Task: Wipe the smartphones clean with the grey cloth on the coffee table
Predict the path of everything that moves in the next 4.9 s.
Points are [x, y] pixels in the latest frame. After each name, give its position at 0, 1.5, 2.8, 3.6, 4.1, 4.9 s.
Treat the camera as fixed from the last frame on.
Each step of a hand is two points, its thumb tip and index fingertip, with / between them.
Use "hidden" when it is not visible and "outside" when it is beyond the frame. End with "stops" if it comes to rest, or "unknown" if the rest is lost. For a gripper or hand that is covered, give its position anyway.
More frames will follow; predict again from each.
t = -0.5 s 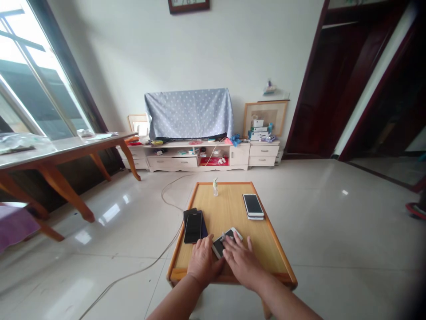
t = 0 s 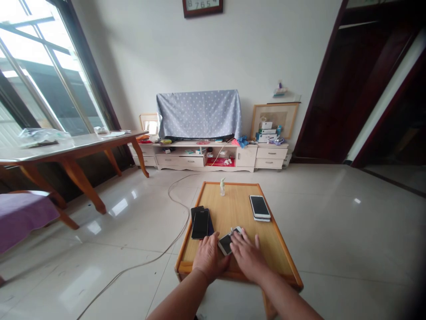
small grey cloth: [236, 232] [229, 239] [222, 233] [238, 234] [225, 241] [237, 228]
right hand: [233, 245]/[230, 236] [229, 255]/[228, 242] [223, 244]/[219, 234] [236, 251]/[233, 238] [228, 253]/[223, 240] [233, 242]/[230, 231]

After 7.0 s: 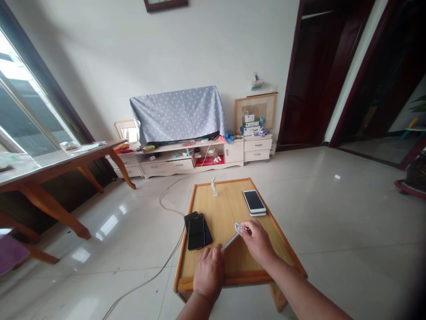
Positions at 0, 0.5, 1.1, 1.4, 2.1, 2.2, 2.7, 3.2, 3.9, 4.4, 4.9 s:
small grey cloth: [239, 228] [234, 226] [236, 222] [220, 239] [241, 230] [241, 231] [245, 229] [244, 233] [242, 236] [236, 239] [233, 235]
left hand: [219, 256]/[223, 248] [218, 255]/[222, 250] [218, 254]/[221, 249] [218, 256]/[223, 251] [218, 254]/[221, 249] [218, 254]/[221, 250] [224, 259]/[228, 252] [230, 268]/[231, 256] [229, 267]/[227, 251] [228, 265]/[222, 245] [228, 265]/[221, 243]
right hand: [242, 228]/[241, 228] [236, 225]/[236, 230] [240, 222]/[238, 225] [226, 238]/[225, 242] [242, 228]/[246, 234] [243, 229]/[247, 234] [247, 226]/[248, 230] [249, 233]/[249, 235] [248, 236]/[245, 234] [241, 242]/[237, 246] [238, 239]/[233, 239]

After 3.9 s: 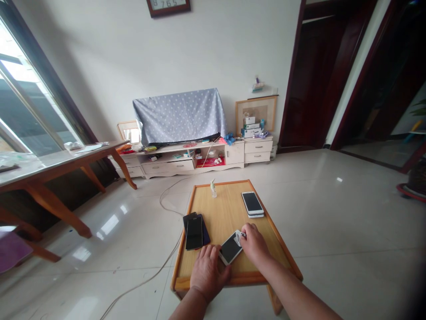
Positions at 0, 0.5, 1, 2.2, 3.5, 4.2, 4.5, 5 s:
small grey cloth: [239, 236] [233, 239] [229, 235] [236, 227] [225, 238] [226, 235] [221, 241] [240, 229]
left hand: [225, 266]/[223, 250] [224, 264]/[219, 245] [224, 264]/[218, 243] [219, 258]/[219, 243] [217, 257]/[219, 248] stops
right hand: [245, 236]/[242, 234] [237, 242]/[233, 246] [234, 239]/[230, 239] [243, 228]/[239, 227] [231, 238]/[227, 240] [233, 235]/[230, 238] [228, 241]/[224, 243] [245, 227]/[243, 234]

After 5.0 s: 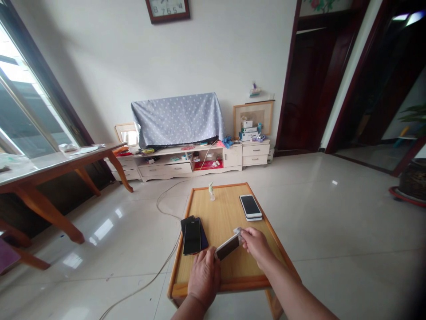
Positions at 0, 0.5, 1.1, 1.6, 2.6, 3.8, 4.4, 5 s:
small grey cloth: [238, 233] [240, 235] [241, 236] [241, 240] [226, 240] [237, 231] [222, 245] [240, 231]
left hand: [216, 261]/[218, 251] [216, 261]/[218, 251] [217, 261]/[218, 251] [216, 260]/[218, 251] [215, 262]/[218, 252] [215, 261]/[217, 250] [214, 258]/[216, 247] [230, 238]/[227, 232]
right hand: [243, 230]/[241, 238] [243, 233]/[242, 239] [243, 235]/[242, 240] [243, 238]/[244, 243] [229, 240]/[225, 242] [241, 229]/[238, 228] [229, 246]/[221, 242] [240, 233]/[235, 227]

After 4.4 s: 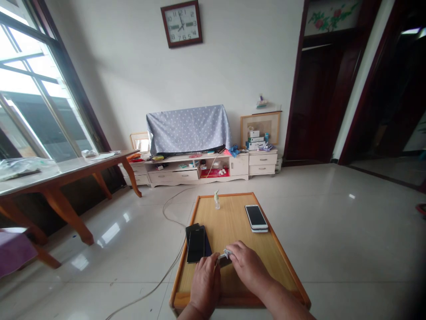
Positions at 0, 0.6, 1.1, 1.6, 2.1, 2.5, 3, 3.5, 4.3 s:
white smartphone: [226, 259] [239, 256] [235, 261] [231, 241] [229, 239] [229, 239] [227, 241] [230, 238] [231, 237]
small grey cloth: [226, 253] [244, 240] [240, 246] [237, 233] [240, 228] [232, 230] [230, 236] [237, 229] [239, 227]
left hand: [217, 267]/[220, 256] [234, 247]/[231, 240] [229, 251]/[228, 250] [226, 241]/[226, 234] [227, 241]/[229, 238] [229, 242]/[231, 239] stops
right hand: [233, 255]/[225, 250] [244, 242]/[240, 236] [238, 246]/[235, 242] [234, 236]/[233, 233] [242, 222]/[240, 222] [230, 228]/[230, 230] [230, 231]/[231, 234] [234, 228]/[235, 232] [236, 227]/[237, 232]

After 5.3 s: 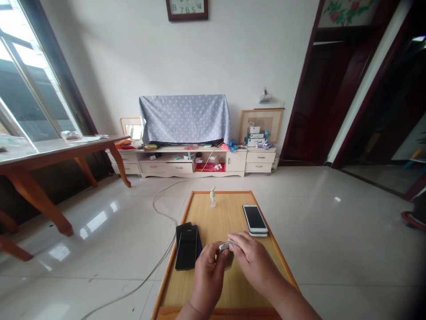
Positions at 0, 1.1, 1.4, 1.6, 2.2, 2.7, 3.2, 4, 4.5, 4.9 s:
white smartphone: [227, 252] [230, 241] [230, 242] [231, 244] [232, 249] [233, 255] [233, 257] [235, 263] stops
small grey cloth: [232, 244] [250, 227] [234, 240] [231, 246] [252, 234] [249, 242] [254, 246] [246, 256] [244, 259] [224, 277]
left hand: [227, 253]/[229, 250] [223, 254]/[223, 252] [225, 254]/[226, 252] [224, 255]/[226, 254] [224, 251]/[225, 255] [232, 260]/[221, 245] [230, 273]/[223, 253] [234, 283]/[225, 256] [224, 287]/[215, 257] [221, 288]/[216, 260]
right hand: [236, 245]/[227, 236] [252, 228]/[251, 228] [236, 241]/[232, 241] [232, 242]/[231, 248] [250, 231]/[251, 235] [244, 242]/[244, 245] [253, 240]/[253, 246] [251, 250]/[248, 243] [245, 269]/[241, 254] [228, 292]/[221, 273]

